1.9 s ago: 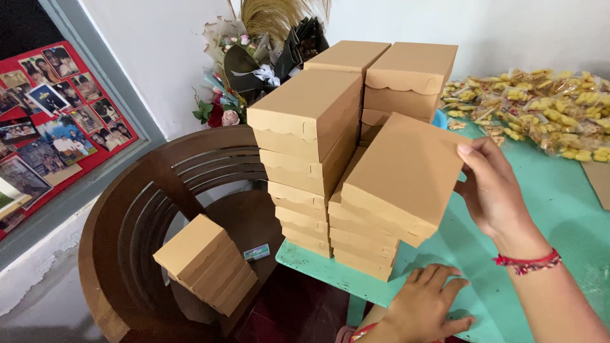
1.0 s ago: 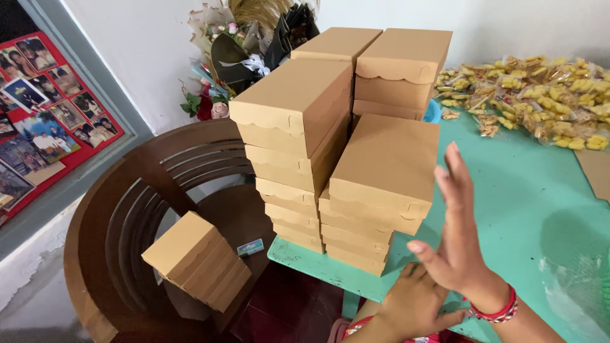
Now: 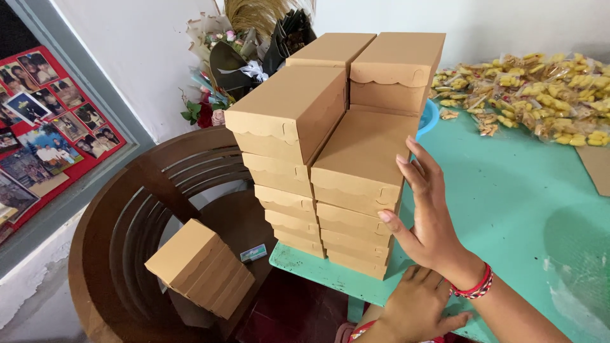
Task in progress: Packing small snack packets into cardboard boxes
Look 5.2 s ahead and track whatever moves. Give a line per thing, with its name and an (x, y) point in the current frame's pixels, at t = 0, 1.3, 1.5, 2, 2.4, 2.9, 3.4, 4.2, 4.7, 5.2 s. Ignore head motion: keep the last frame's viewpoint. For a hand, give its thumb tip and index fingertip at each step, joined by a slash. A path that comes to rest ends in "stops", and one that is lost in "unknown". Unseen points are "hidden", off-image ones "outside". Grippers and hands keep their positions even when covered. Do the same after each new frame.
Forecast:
green plastic colander basket: hidden outside outside outside (563, 158) (559, 131) (569, 129) stops
blue plastic bowl of snack packets: (427, 116) (427, 116) (427, 116) (427, 116) (427, 116) (427, 116) (427, 116) (430, 108) (476, 58) (562, 86)
left hand: (467, 315)/(454, 276) (474, 312)/(468, 283) (473, 309)/(466, 279) (470, 305)/(463, 276) (466, 306)/(461, 277) (473, 306)/(462, 278) (471, 307)/(458, 278) (479, 307)/(462, 279) (480, 310)/(461, 278) (487, 309)/(453, 251)
right hand: (383, 210)/(400, 159) outside outside outside (545, 197)/(557, 191) (522, 171)/(541, 144) (432, 125)/(440, 128) (421, 117)/(416, 119) (497, 69)/(490, 68) outside

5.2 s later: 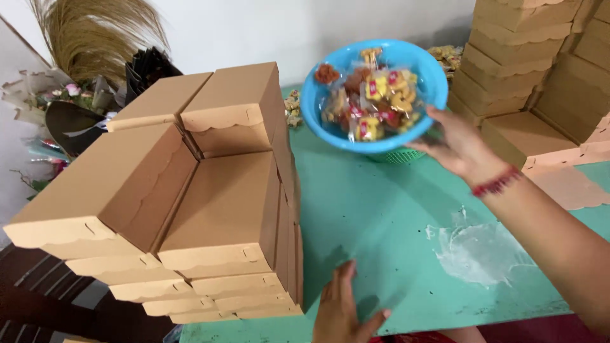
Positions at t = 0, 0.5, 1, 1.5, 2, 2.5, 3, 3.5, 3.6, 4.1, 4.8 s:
green plastic colander basket: (398, 154) (398, 154) (398, 154) (403, 125) (421, 94) (426, 102) (428, 83) (399, 117) (387, 119) (343, 127) (306, 132)
blue plastic bowl of snack packets: (375, 96) (402, 220) (400, 218) (399, 219) (401, 219) (400, 219) (399, 218) stops
left hand: (390, 307)/(353, 258) (388, 295)/(319, 238) (396, 302)/(332, 247) (395, 303)/(330, 250) (394, 303)/(333, 248) (394, 301)/(333, 248) (392, 301)/(331, 248) (393, 301)/(329, 248) (393, 302)/(328, 248) (391, 299)/(331, 247) (380, 276)/(329, 253)
right hand: (426, 110)/(422, 102) (468, 227)/(450, 226) (474, 181)/(471, 191) (427, 137)/(430, 141) (458, 120)/(459, 117) (483, 129)/(482, 123) (481, 114)/(481, 105) (428, 127)/(425, 125) (421, 127)/(419, 128) (391, 136)/(388, 125) (364, 143)/(355, 125)

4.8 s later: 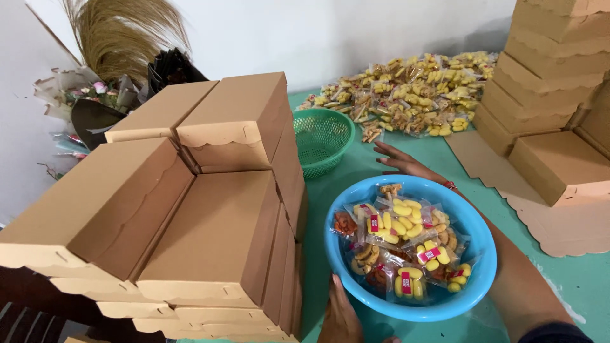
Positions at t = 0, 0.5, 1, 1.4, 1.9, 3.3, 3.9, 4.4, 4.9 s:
blue plastic bowl of snack packets: (410, 248) (419, 232) (434, 213) (447, 190) (439, 213) stops
brown cardboard box: (562, 166) (562, 166) (562, 166) (562, 166) (562, 166) (568, 173) (585, 151) (481, 189) (426, 201)
left hand: (389, 311)/(335, 279) (416, 321)/(415, 319) (425, 331)/(431, 277) (426, 268)/(419, 226) (428, 282)/(416, 243) (426, 288)/(411, 242) (433, 290)/(431, 245) (445, 298)/(414, 229) (429, 291)/(387, 222)
right hand: (382, 161)/(373, 140) (427, 158)/(410, 168) (484, 184)/(468, 185) (482, 182)/(479, 180) (546, 180)/(551, 167) (551, 193)/(599, 173) (552, 186)/(596, 165) (445, 245)/(471, 225) (416, 282)/(422, 276)

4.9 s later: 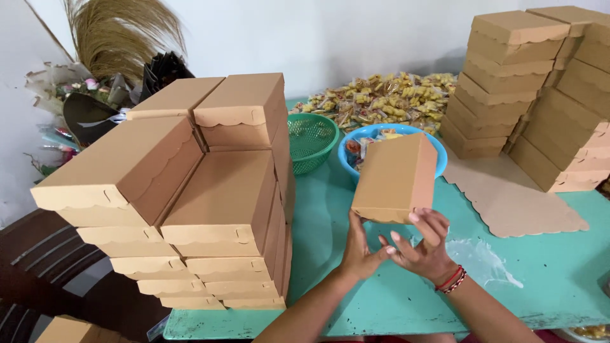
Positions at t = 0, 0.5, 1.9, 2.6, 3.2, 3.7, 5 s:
brown cardboard box: (395, 178) (373, 181) (409, 210) (392, 206) (403, 217) (399, 230) (381, 247)
left hand: (396, 249)/(364, 197) (391, 231)/(325, 190) (366, 212)/(349, 185) (357, 212)/(343, 187) (367, 230)/(351, 187) (378, 235)/(357, 186) (325, 210)/(323, 188)
right hand: (386, 243)/(390, 235) (378, 250)/(379, 251) (451, 189)/(430, 177) (444, 208)/(423, 173) (459, 207)/(430, 182) (437, 189)/(432, 199) (412, 207)/(407, 185)

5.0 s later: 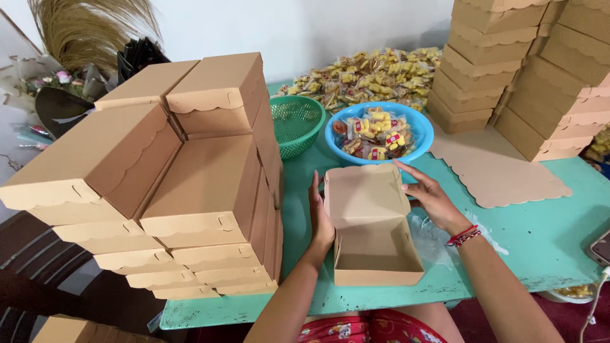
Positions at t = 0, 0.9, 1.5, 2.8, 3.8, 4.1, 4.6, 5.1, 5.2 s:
brown cardboard box: (373, 227) (376, 227) (376, 226) (378, 230) (381, 243) (382, 244) (391, 243) stops
left hand: (315, 193)/(312, 171) (328, 192)/(322, 173) (330, 189)/(323, 174) (355, 194)/(351, 177) (364, 221)/(358, 220) (363, 223)/(359, 221) (360, 221)/(354, 222) (353, 218)/(354, 225) (352, 217)/(352, 222)
right hand: (402, 185)/(396, 163) (406, 179)/(394, 177) (408, 178)/(394, 174) (410, 172)/(398, 186) (379, 216)/(383, 220) (378, 216)/(386, 219) (379, 216)/(389, 221) (386, 218)/(392, 218) (389, 218)/(393, 217)

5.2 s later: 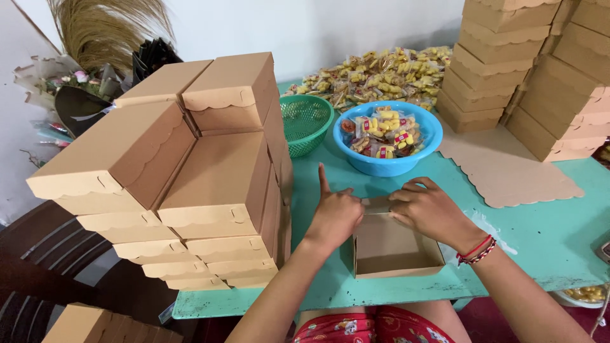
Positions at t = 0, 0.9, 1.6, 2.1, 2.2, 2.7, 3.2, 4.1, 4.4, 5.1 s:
brown cardboard box: (395, 238) (393, 236) (390, 231) (395, 229) (392, 229) (393, 229) (392, 228) (387, 226) (386, 225) (371, 219)
left hand: (356, 213)/(356, 218) (344, 211)/(341, 223) (371, 257)/(327, 206) (376, 282)/(346, 216) (371, 281)/(344, 217) (367, 278)/(349, 221) (370, 276)/(346, 218) (364, 270)/(345, 224) (365, 272)/(342, 221) (366, 264)/(328, 209)
right hand: (393, 215)/(397, 214) (418, 212)/(420, 210) (396, 225)/(389, 222) (344, 250)/(366, 255) (338, 263)/(352, 249) (338, 269)/(340, 245) (342, 261)/(340, 239) (346, 254)/(337, 243) (343, 253)/(332, 238) (409, 139)/(406, 134)

